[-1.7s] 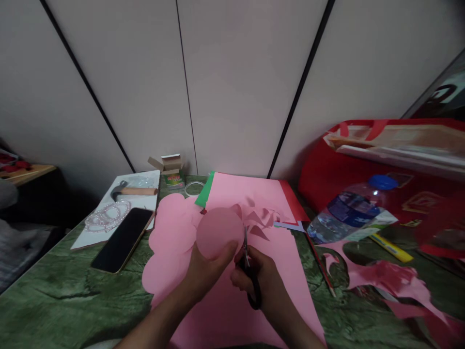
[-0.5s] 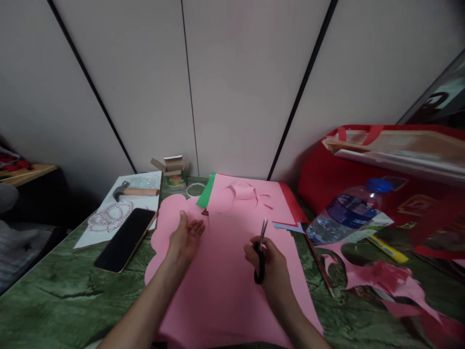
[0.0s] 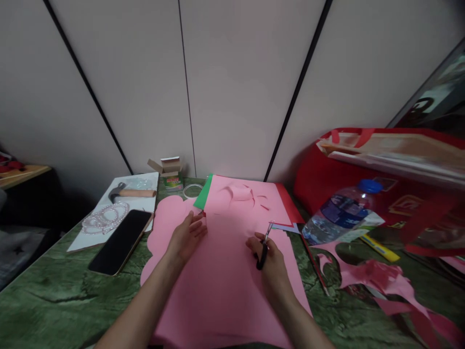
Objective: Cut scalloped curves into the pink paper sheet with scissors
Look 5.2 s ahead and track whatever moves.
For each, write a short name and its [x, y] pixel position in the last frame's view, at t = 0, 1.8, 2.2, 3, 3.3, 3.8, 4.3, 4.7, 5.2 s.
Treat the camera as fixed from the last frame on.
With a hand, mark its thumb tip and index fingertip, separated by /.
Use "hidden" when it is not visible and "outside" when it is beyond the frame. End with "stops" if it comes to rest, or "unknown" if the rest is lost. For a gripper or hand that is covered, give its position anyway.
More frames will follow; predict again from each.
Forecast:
black-handled scissors: [264, 246] [236, 279] [238, 274] [245, 267] [245, 265] [249, 263] stops
partly cut pink paper sheet: [236, 204] hidden [214, 220] [219, 226] [219, 223] [222, 218] stops
right hand: [252, 236]/[255, 235] [213, 297]/[220, 279] [218, 290]/[224, 268] [224, 281]/[230, 267] [225, 271]/[229, 262] [229, 266]/[237, 261] [230, 263]/[234, 261] [230, 262]/[236, 263] [229, 263]/[238, 265]

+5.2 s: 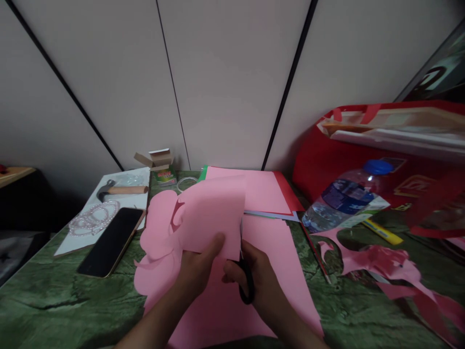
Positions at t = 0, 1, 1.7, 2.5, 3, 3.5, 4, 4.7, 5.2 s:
left hand: [218, 232]/[217, 228] [224, 235]/[215, 224] [222, 236]/[212, 223] [220, 235]/[210, 221] [220, 234]/[213, 220] [222, 233]/[212, 217] [223, 236]/[213, 218] stops
right hand: [221, 263]/[232, 263] [220, 271]/[227, 255] [222, 271]/[225, 255] [218, 272]/[233, 265] [215, 271]/[232, 267] [219, 274]/[234, 264] [219, 273]/[234, 262] [218, 271]/[229, 263] [219, 264]/[232, 264]

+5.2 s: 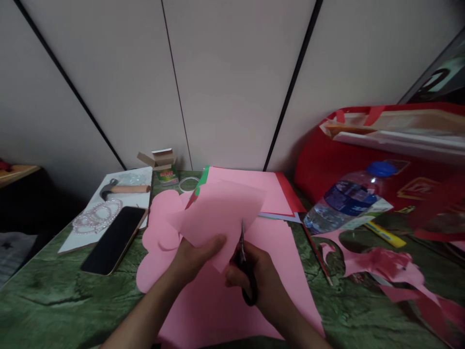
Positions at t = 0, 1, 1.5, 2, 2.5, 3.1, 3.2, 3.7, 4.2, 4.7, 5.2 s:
left hand: [224, 234]/[218, 220] [224, 234]/[220, 221] [223, 233]/[217, 221] [223, 234]/[216, 218] [221, 235]/[215, 220] [212, 227]/[211, 219] [212, 229]/[214, 218] [228, 232]/[229, 239] [232, 238]/[231, 243] [232, 238]/[232, 261] [232, 238]/[232, 253]
right hand: [222, 263]/[234, 263] [222, 268]/[233, 259] [221, 268]/[229, 256] [221, 269]/[233, 261] [221, 271]/[232, 263] [220, 271]/[231, 266] [223, 265]/[232, 266] [220, 265]/[230, 263] [221, 267]/[234, 263] stops

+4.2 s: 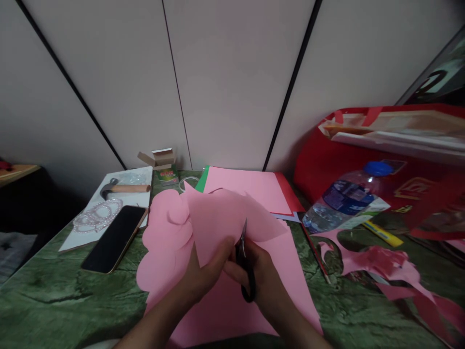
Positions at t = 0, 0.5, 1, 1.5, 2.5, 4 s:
left hand: [232, 237]/[231, 241] [232, 236]/[232, 258] [231, 236]/[231, 251] [233, 237]/[233, 252] [230, 236]/[233, 254] [223, 233]/[219, 260]

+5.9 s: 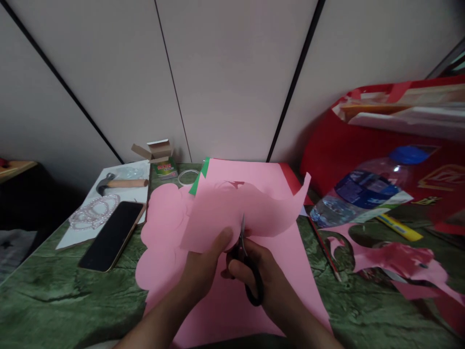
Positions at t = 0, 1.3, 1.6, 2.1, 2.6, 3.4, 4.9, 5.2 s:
black-handled scissors: [243, 255] [245, 256] [244, 256] [244, 256] [244, 256] [239, 231] [242, 236] [243, 236]
left hand: [229, 229]/[233, 230] [230, 230]/[229, 229] [231, 230]/[232, 236] [227, 229]/[229, 240] [226, 228]/[226, 230] [228, 213]/[228, 217] [231, 221]/[231, 224] [231, 221]/[230, 225]
right hand: [228, 261]/[229, 262] [225, 261]/[232, 264] [224, 264]/[235, 265] [225, 266]/[236, 269] [224, 262]/[235, 267] [223, 234]/[227, 237] [228, 244]/[232, 243] [227, 245]/[230, 242]

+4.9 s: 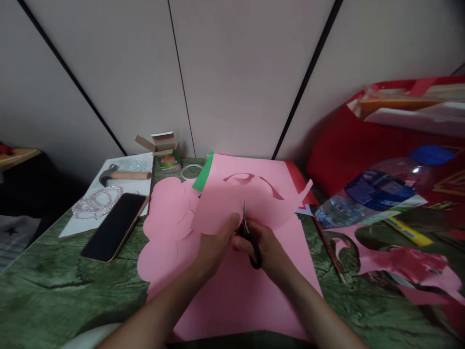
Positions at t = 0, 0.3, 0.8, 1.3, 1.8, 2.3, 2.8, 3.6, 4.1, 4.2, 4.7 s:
left hand: [235, 216]/[234, 220] [236, 217]/[234, 221] [235, 216]/[235, 220] [235, 215]/[232, 217] [233, 214]/[231, 215] [234, 216]/[229, 211] [234, 216]/[229, 216] stops
right hand: [232, 240]/[236, 239] [231, 241]/[234, 237] [231, 240]/[239, 239] [231, 240]/[241, 240] [231, 240]/[240, 241] [231, 243]/[237, 237] [229, 248]/[237, 239] [230, 245]/[239, 240] [229, 245]/[240, 243] stops

